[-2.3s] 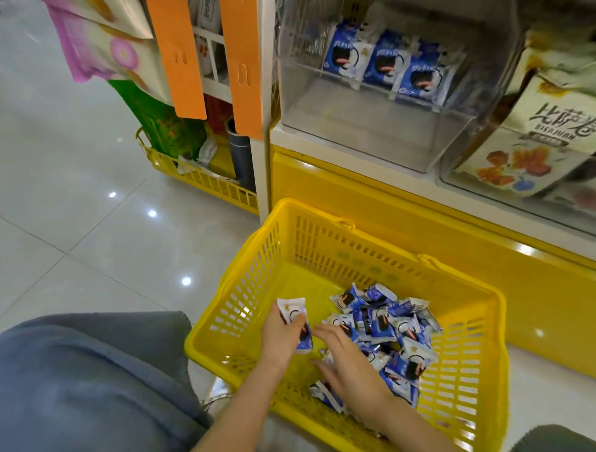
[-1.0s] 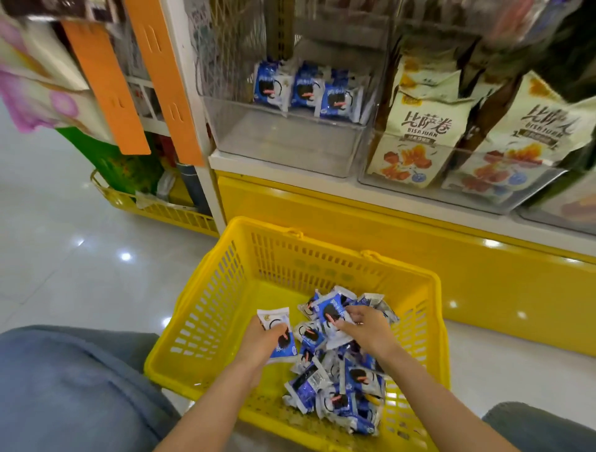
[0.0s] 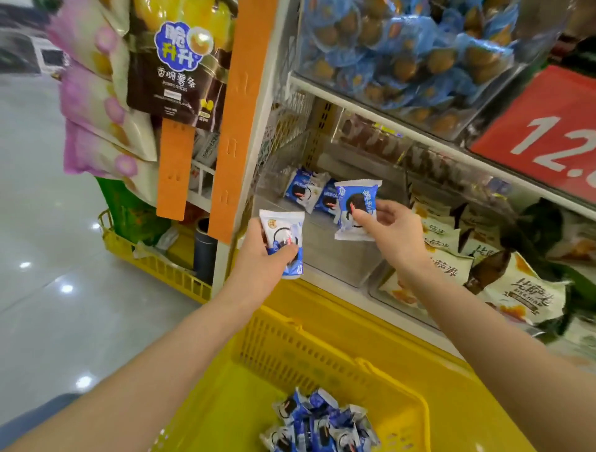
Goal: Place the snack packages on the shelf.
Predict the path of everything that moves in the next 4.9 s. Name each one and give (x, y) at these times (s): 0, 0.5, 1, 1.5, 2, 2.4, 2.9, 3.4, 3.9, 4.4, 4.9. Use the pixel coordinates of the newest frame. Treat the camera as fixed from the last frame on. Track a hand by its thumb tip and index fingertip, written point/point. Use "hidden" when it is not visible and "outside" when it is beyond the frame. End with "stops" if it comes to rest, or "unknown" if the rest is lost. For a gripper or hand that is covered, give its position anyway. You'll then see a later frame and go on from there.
blue and white cookie packet: (282, 243) (261, 217) (267, 209) (311, 229) (335, 227) (338, 203) (330, 205) stops
blue and white cookie packet: (357, 209) (304, 195) (302, 192) (298, 198) stops
blue and white cookie packet: hidden hidden hidden hidden hidden hidden hidden hidden hidden (286, 446) (268, 438)
left hand: (295, 240)/(283, 220) (273, 212)/(259, 198) (278, 212)/(264, 189) (310, 232)/(311, 209) (322, 214)/(323, 201) (313, 208)/(309, 212) (308, 209)/(306, 220) (311, 221)/(312, 211) (328, 353)/(330, 341) outside/(292, 427) (275, 435)/(264, 428)
right hand: (352, 206)/(361, 200) (301, 197)/(310, 187) (301, 178)/(307, 169) (319, 205)/(311, 207) (328, 229)/(329, 221) (333, 202)/(345, 197) (330, 208)/(334, 197) (330, 230)/(332, 210) (381, 370)/(380, 360) outside outside/(358, 442)

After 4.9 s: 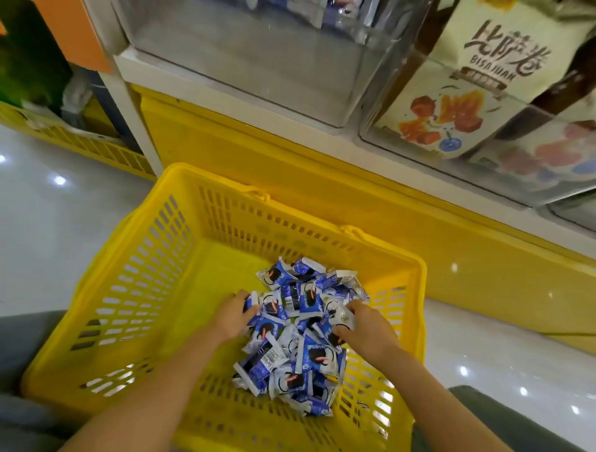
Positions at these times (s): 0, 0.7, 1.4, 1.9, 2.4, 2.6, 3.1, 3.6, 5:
blue and white cookie packet: (336, 323) (321, 285) outside outside outside outside outside stops
blue and white cookie packet: (253, 306) (276, 296) (192, 138) (123, 50) (116, 41) (116, 24) (186, 55) (246, 47) outside
left hand: (259, 304)/(249, 297) (286, 260)/(302, 276) (170, 113)/(176, 97) outside outside outside (130, 28)/outside (205, 37)/outside outside
right hand: (331, 324)/(345, 302) (322, 294)/(322, 281) outside outside outside outside (135, 6)/outside (214, 2)/outside outside

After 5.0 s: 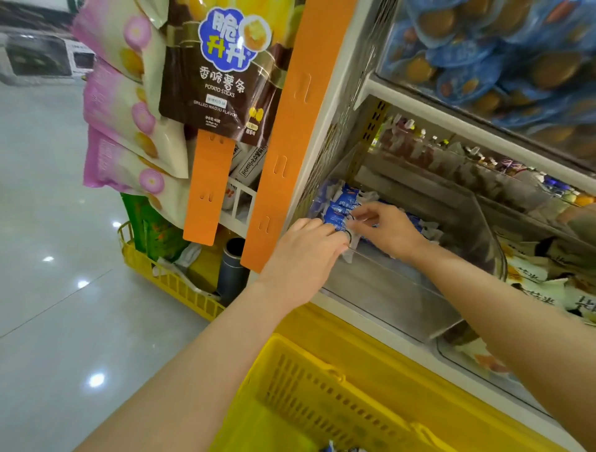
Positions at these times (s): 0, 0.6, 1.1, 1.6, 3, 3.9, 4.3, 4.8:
blue and white cookie packet: (341, 226) (333, 237) stops
blue and white cookie packet: hidden hidden outside outside outside outside (335, 407) (307, 299)
blue and white cookie packet: hidden hidden outside outside outside outside (363, 414) (340, 300)
blue and white cookie packet: hidden hidden hidden hidden outside outside (413, 433) (404, 236)
left hand: (346, 241)/(350, 238) (368, 340)/(375, 327) outside outside outside outside/(325, 444) (381, 431)/(361, 390) (351, 310)/(333, 280)
right hand: (345, 220)/(348, 213) (436, 396)/(435, 369) outside outside outside outside (418, 431)/(404, 418) (410, 231)/(420, 216)

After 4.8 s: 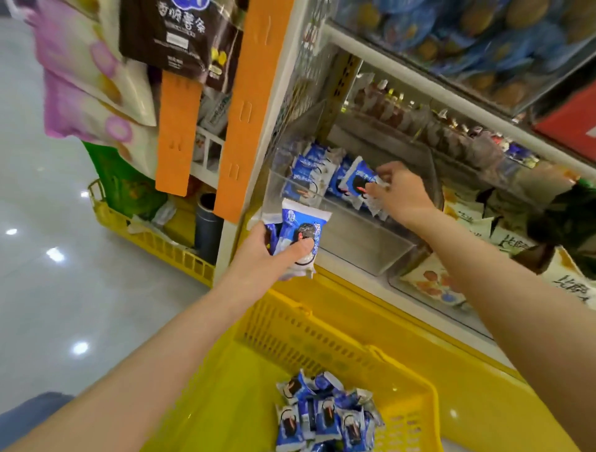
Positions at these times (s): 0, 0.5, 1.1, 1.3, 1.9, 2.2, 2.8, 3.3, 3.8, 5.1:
blue and white cookie packet: (272, 234) (261, 212) (271, 227) (285, 235) (293, 223) (288, 222) (314, 217) (315, 222) (349, 198) (342, 205)
blue and white cookie packet: (302, 237) (288, 214) (299, 224) (323, 204) (378, 200) (375, 204) stops
blue and white cookie packet: (363, 185) (345, 194) (344, 192) (344, 192) (344, 192) (344, 192) (344, 192) (344, 192) hidden hidden
left hand: (309, 240)/(296, 219) (298, 214)/(285, 199) (310, 220)/(299, 207) (304, 214)/(293, 205) (293, 210)/(287, 198) (287, 209)/(282, 195) (310, 216)/(311, 194) (311, 211)/(316, 204) (317, 205)/(319, 184) (334, 195)/(333, 189)
right hand: (368, 180)/(379, 167) (345, 191)/(351, 179) (302, 226)/(301, 227) (325, 207)/(324, 209) (375, 199)/(382, 191) (382, 196)/(380, 187) (316, 195)/(312, 196) (316, 256)/(313, 236) (351, 187)/(353, 179) (356, 232)/(353, 212)

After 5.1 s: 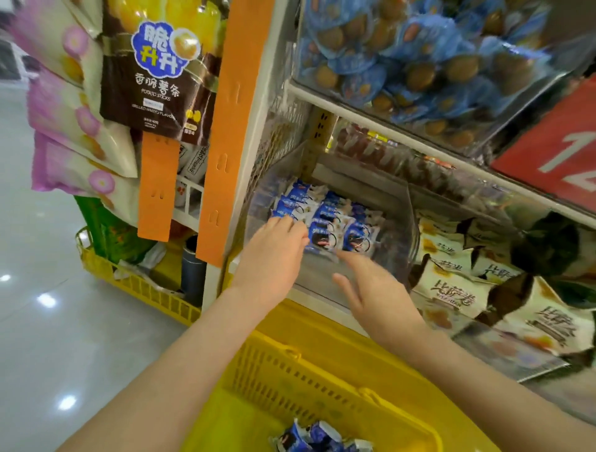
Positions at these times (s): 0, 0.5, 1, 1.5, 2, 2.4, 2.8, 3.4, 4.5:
blue and white cookie packet: hidden hidden outside outside outside (347, 441) (360, 312) (286, 230) (282, 228)
blue and white cookie packet: hidden hidden outside outside outside (321, 428) (296, 333) (240, 252) (292, 271)
left hand: (308, 235)/(308, 228) (308, 410)/(309, 401) outside outside outside/(313, 450) (345, 434)/(331, 397) (303, 314)/(303, 308) (241, 229)/(242, 227) (291, 255)/(286, 238)
right hand: (333, 271)/(330, 250) (353, 442)/(349, 429) outside outside outside (359, 441)/(364, 417) (372, 317)/(369, 317) (281, 229)/(287, 222) (295, 278)/(300, 263)

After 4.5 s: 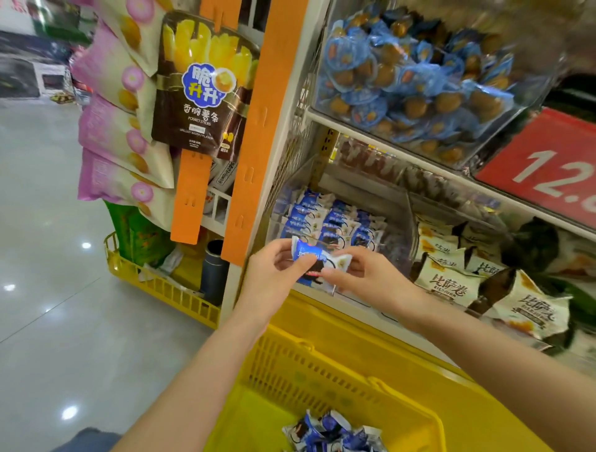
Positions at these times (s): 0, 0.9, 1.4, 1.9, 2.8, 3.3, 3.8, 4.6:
blue and white cookie packet: (317, 264) (305, 247) (293, 250) stops
blue and white cookie packet: outside outside outside outside outside outside outside (305, 443)
blue and white cookie packet: hidden hidden hidden hidden outside outside outside (308, 421)
left hand: (314, 252)/(309, 237) (301, 235)/(305, 232) (306, 246)/(311, 227) (325, 383)/(330, 371) outside outside outside/(293, 447) (317, 418)/(304, 415)
right hand: (317, 270)/(319, 259) (298, 237)/(296, 244) (330, 270)/(328, 244) (362, 416)/(359, 405) outside outside outside outside

